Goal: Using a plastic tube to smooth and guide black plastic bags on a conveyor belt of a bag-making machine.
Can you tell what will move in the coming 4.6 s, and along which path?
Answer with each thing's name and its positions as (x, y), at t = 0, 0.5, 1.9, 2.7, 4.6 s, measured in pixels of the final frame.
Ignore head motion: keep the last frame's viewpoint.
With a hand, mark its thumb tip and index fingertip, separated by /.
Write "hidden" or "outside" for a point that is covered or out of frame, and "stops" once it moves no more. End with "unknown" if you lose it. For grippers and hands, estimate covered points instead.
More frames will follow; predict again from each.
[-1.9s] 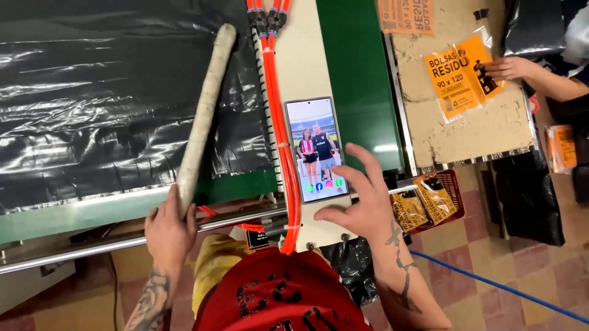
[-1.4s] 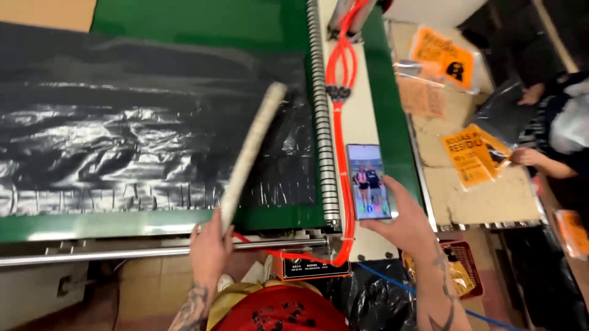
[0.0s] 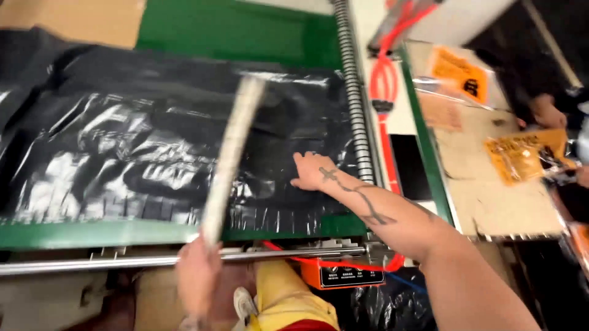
white plastic tube: (225, 175) (92, 174) (86, 197) (36, 204) outside
left hand: (216, 246)/(203, 230) (137, 247)/(108, 243) (118, 256)/(85, 248) (86, 254)/(52, 253) (80, 259)/(45, 263)
right hand: (291, 182)/(298, 157) (328, 145)/(343, 138) (269, 268)/(259, 252) (280, 268)/(274, 251) (230, 243)/(214, 225)

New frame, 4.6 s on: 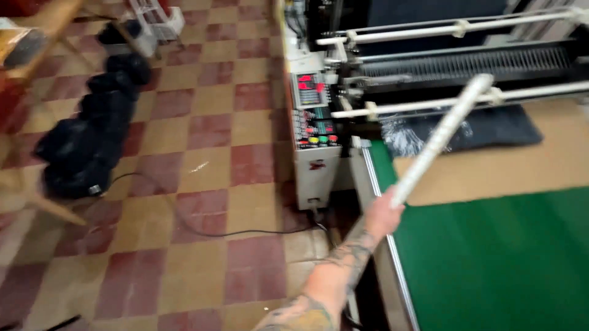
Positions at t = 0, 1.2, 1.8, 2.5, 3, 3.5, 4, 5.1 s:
white plastic tube: (428, 156) outside outside (415, 175) (495, 321) outside (408, 164) outside
left hand: (400, 207)/(391, 189) outside/(462, 330) outside (396, 215)/(387, 194) outside/(443, 313) outside (392, 205)/(385, 186) outside
right hand: outside/(462, 309) outside outside outside outside outside outside outside

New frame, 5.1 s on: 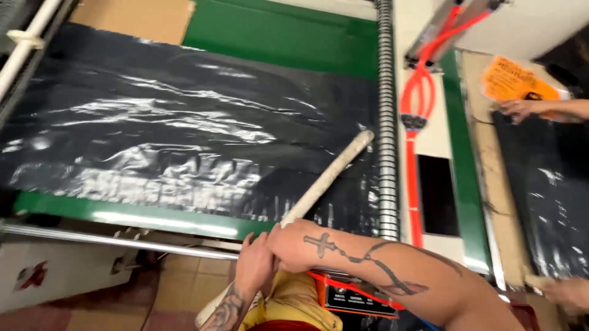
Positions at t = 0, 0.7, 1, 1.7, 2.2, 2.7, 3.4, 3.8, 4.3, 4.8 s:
white plastic tube: (306, 202) (73, 184) (93, 190) (299, 189) (44, 178) (110, 175) (304, 201) (73, 181) (86, 188) (292, 195)
left hand: (275, 253)/(277, 231) (114, 225)/(84, 222) (127, 223)/(97, 217) (275, 250)/(265, 227) (103, 222)/(69, 223) (138, 222)/(111, 214) (271, 250)/(268, 226) (121, 230)/(93, 225) (119, 226)/(88, 221) (263, 249)/(257, 226)
right hand: (280, 261)/(278, 252) (262, 272)/(250, 212) (265, 273)/(258, 225) (301, 224)/(300, 224) (291, 233)/(288, 217) (281, 234)/(281, 217) (302, 229)/(294, 220) (298, 234)/(298, 232) (296, 229)/(296, 230) (300, 238)/(301, 237)

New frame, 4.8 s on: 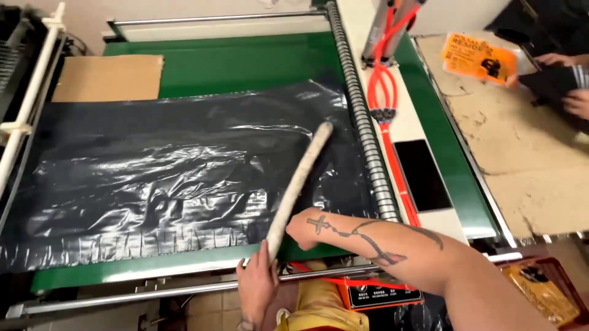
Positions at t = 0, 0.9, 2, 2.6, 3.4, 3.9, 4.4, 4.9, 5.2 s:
white plastic tube: (287, 204) (64, 250) (280, 212) (60, 263) (298, 211) (143, 232) (64, 265) (248, 215) (273, 215)
left hand: (273, 261)/(263, 241) (113, 281)/(84, 286) (267, 263)/(257, 241) (106, 286)/(78, 291) (286, 268)/(277, 248) (170, 277)/(149, 271) (104, 284)/(74, 289) (248, 267)/(236, 251) (274, 263)/(262, 244)
right hand: (303, 240)/(304, 240) (292, 251)/(291, 241) (300, 249)/(301, 246) (295, 255)/(294, 251) (301, 249)/(302, 250) (299, 247)/(297, 248) (299, 249)/(297, 250) (298, 257)/(293, 251) (298, 258)/(295, 253)

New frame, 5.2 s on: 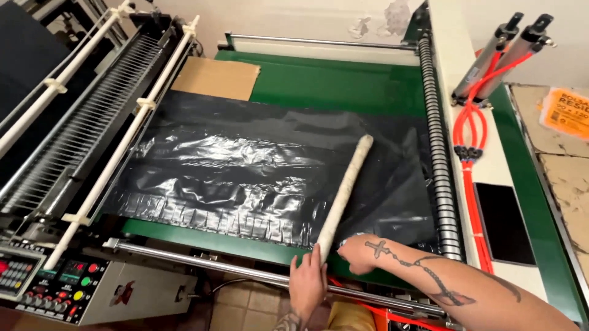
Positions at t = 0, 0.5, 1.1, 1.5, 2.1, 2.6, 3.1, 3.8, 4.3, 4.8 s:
white plastic tube: (333, 221) (195, 199) (213, 207) (330, 234) (238, 203) (180, 205) (182, 204) (182, 204) (182, 205) (163, 208)
left hand: (325, 266)/(317, 245) (213, 249)/(196, 239) (222, 247)/(208, 236) (326, 270)/(318, 249) (242, 248)/(227, 235) (200, 245)/(181, 239) (201, 244)/(182, 239) (201, 245)/(182, 238) (201, 244)/(182, 238) (195, 247)/(174, 243)

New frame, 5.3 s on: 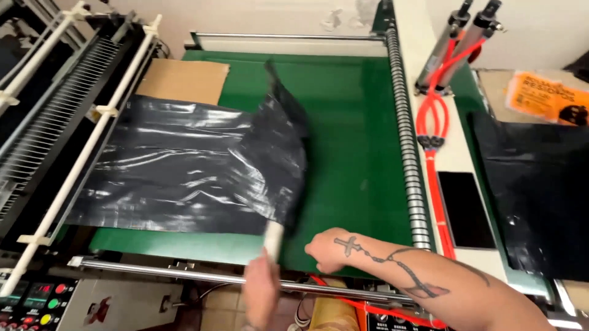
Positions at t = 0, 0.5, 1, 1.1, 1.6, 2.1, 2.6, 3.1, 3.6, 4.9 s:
white plastic tube: (274, 232) (330, 224) (267, 208) (226, 206) (150, 214) (142, 230) (315, 216) (193, 206) (128, 226) (157, 210)
left hand: (273, 265)/(262, 248) (313, 273)/(308, 252) (262, 261)/(250, 245) (229, 259)/(215, 246) (175, 255)/(153, 251) (173, 254)/(150, 254) (307, 267)/(297, 249) (198, 263)/(186, 251) (163, 261)/(141, 261) (184, 260)/(165, 252)

